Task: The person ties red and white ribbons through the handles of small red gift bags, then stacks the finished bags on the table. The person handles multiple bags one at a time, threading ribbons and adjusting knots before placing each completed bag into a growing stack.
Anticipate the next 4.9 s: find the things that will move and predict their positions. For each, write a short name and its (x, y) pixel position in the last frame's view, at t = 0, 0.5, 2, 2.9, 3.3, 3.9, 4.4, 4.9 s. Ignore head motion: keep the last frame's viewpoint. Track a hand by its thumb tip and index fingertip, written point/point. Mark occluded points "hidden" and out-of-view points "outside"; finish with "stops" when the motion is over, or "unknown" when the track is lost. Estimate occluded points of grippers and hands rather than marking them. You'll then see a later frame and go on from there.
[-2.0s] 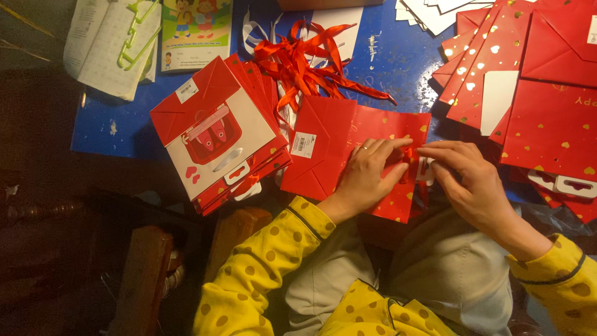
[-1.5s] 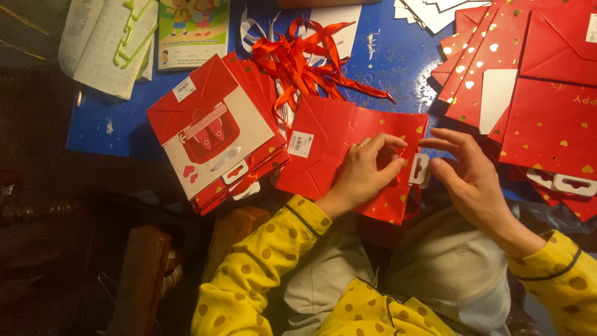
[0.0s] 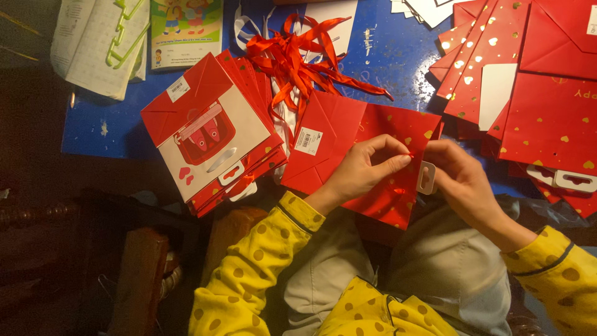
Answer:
red satin ribbon: (403, 173) (403, 170) (398, 177) (388, 190) (391, 174) (390, 188) (378, 209) (377, 211)
left hand: (406, 160)/(408, 157) (400, 163)/(401, 163) (401, 161)/(395, 159) (403, 156)/(400, 148) (392, 147)/(389, 151) (398, 149)/(397, 146) (399, 155)/(398, 153) (407, 158)/(405, 156)
right hand: (426, 167)/(419, 151) (428, 161)/(427, 164) (431, 156)/(423, 151) (427, 165)/(419, 155) (427, 161)/(421, 158) (430, 158)/(422, 157) (430, 158)/(423, 156) (424, 161)/(420, 161)

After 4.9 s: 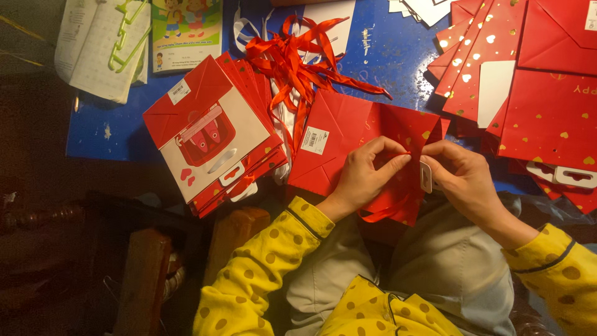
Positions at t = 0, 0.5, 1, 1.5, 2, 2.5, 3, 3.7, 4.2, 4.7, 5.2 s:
red gift bag with gold hearts: (366, 155) (368, 158) (370, 160) (368, 159) (358, 144) (358, 144) (359, 144) (361, 144) (361, 144) (356, 146) (356, 147)
red satin ribbon: (378, 210) (383, 215) (368, 202) (341, 145) (335, 137) (335, 139) (334, 140) (358, 157) (373, 167) (389, 170) (393, 170)
left hand: (406, 157)/(405, 154) (406, 159)/(403, 158) (387, 140)/(380, 122) (412, 187)/(400, 181) (402, 169)/(391, 164) (404, 173)/(397, 166) (405, 174)/(399, 167) (404, 172)/(401, 165) (413, 176)/(398, 167) stops
right hand: (424, 160)/(420, 159) (429, 154)/(427, 152) (437, 153)/(429, 155) (446, 147)/(431, 149) (419, 175)/(414, 156) (417, 171)/(415, 154) (430, 166)/(430, 158) (430, 161)/(436, 149) (423, 172)/(418, 157) (420, 171)/(420, 164) (416, 172)/(414, 158)

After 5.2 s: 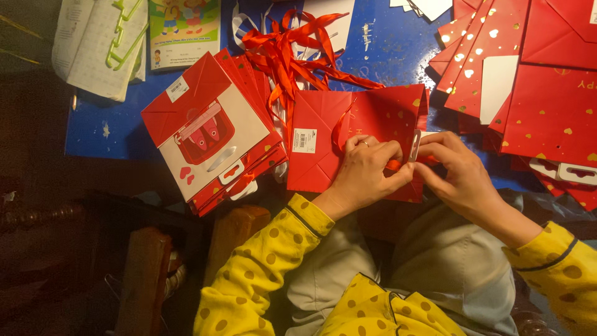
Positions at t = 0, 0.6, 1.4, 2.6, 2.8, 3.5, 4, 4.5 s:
red satin ribbon: (394, 165) (409, 159) (438, 142) (436, 148) (425, 170) (423, 171) (431, 167) (446, 160)
left hand: (411, 169)/(395, 164) (411, 168)/(395, 163) (411, 168)/(394, 164) (409, 169)/(395, 163) (409, 170)/(394, 164) (412, 173)/(394, 163) (402, 164)/(394, 157) (398, 156)/(396, 152)
right hand: (417, 167)/(415, 153) (432, 155)/(432, 135) (436, 148)/(434, 136) (421, 160)/(422, 154) (420, 180)/(417, 160) (416, 176)/(416, 157) (421, 168)/(417, 148) (421, 162)/(424, 159)

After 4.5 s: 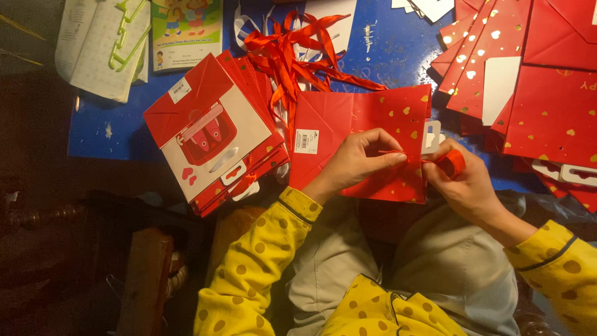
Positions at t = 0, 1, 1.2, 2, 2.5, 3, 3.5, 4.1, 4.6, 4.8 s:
red satin ribbon: (448, 162) (438, 164) (439, 165) (436, 168) (436, 168) (437, 168) (438, 168) (435, 169) (437, 167) (443, 153)
left hand: (400, 158)/(398, 153) (401, 161)/(399, 157) (401, 163)/(399, 159) (407, 169)/(399, 163) (407, 171)/(397, 165) (404, 167)/(396, 165) (406, 166)/(394, 161) (407, 168)/(395, 165) (412, 179)/(398, 171) (413, 177)/(403, 168)
right hand: (423, 164)/(426, 160) (419, 168)/(409, 164) (423, 168)/(412, 162) (414, 174)/(410, 166) (419, 168)/(412, 159) (421, 167)/(414, 160) (422, 167)/(414, 163) (426, 165)/(411, 157) (430, 164)/(416, 163) (450, 164)/(430, 155)

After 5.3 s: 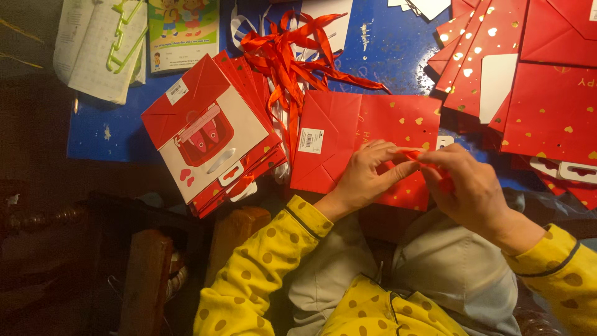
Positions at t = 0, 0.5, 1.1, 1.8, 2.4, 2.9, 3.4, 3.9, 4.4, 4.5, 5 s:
red gift bag with gold hearts: (366, 149) (364, 149) (364, 149) (364, 149) (364, 149) (364, 149) (364, 149) (364, 149) (363, 150) (364, 148) (454, 155)
red satin ribbon: (418, 157) (418, 160) (398, 156) (413, 170) (441, 168) (430, 164) (317, 79) (302, 130) stops
left hand: (413, 169)/(418, 155) (407, 164)/(417, 157) (378, 130)/(383, 132) (413, 180)/(414, 180) (425, 198)/(434, 203) (372, 206)/(379, 215) (334, 104)/(332, 66) (357, 179)/(357, 138) (371, 183)/(387, 148) (361, 189)/(378, 154) (433, 200)/(497, 168)
right hand: (425, 171)/(425, 156) (419, 181)/(416, 152) (415, 191)/(408, 179) (422, 180)/(415, 162) (464, 136)/(457, 140) (526, 101)/(514, 116) (493, 112)/(478, 98) (448, 149)/(444, 129) (452, 132)/(442, 115) (450, 131)/(438, 112) outside/(549, 41)

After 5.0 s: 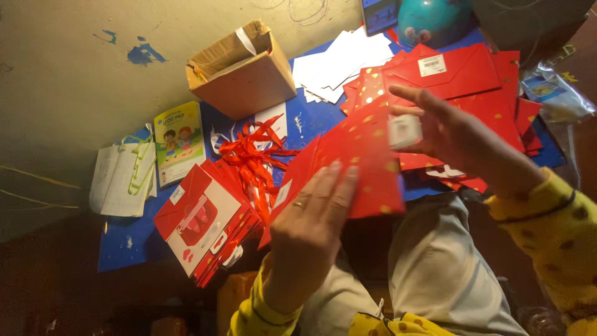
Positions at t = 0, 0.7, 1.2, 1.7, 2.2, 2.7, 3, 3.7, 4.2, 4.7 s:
red gift bag with gold hearts: (338, 173) (435, 118) (448, 119) (431, 103) (414, 151) (417, 136) (437, 103) (462, 116) (430, 123) (429, 122)
red gift bag with gold hearts: (448, 103) (448, 103) (448, 103) (428, 96) (414, 148) (402, 134) (423, 89) (446, 106) (414, 120) (416, 125)
stack of red gift bags with gold hearts: (437, 117) (437, 117) (437, 117) (437, 117) (437, 117) (437, 117) (437, 117) (437, 117) (437, 117) (429, 127)
left hand: (336, 205)/(353, 171) (425, 166)/(406, 125) (456, 179)/(440, 136) (458, 175)/(428, 134) (446, 200)/(420, 164) (446, 207)/(438, 174) (445, 183)/(439, 154) (455, 182)/(438, 143) (450, 195)/(442, 143) (457, 212)/(440, 142)
right hand: (428, 93)/(393, 92) (485, 115)/(490, 115) (473, 86)/(483, 87) (468, 92)/(460, 64) (446, 138)/(421, 124) (430, 111)/(441, 94) (480, 91)/(489, 93) (496, 100)/(502, 62) (399, 94)/(415, 67) (394, 99)/(424, 89)

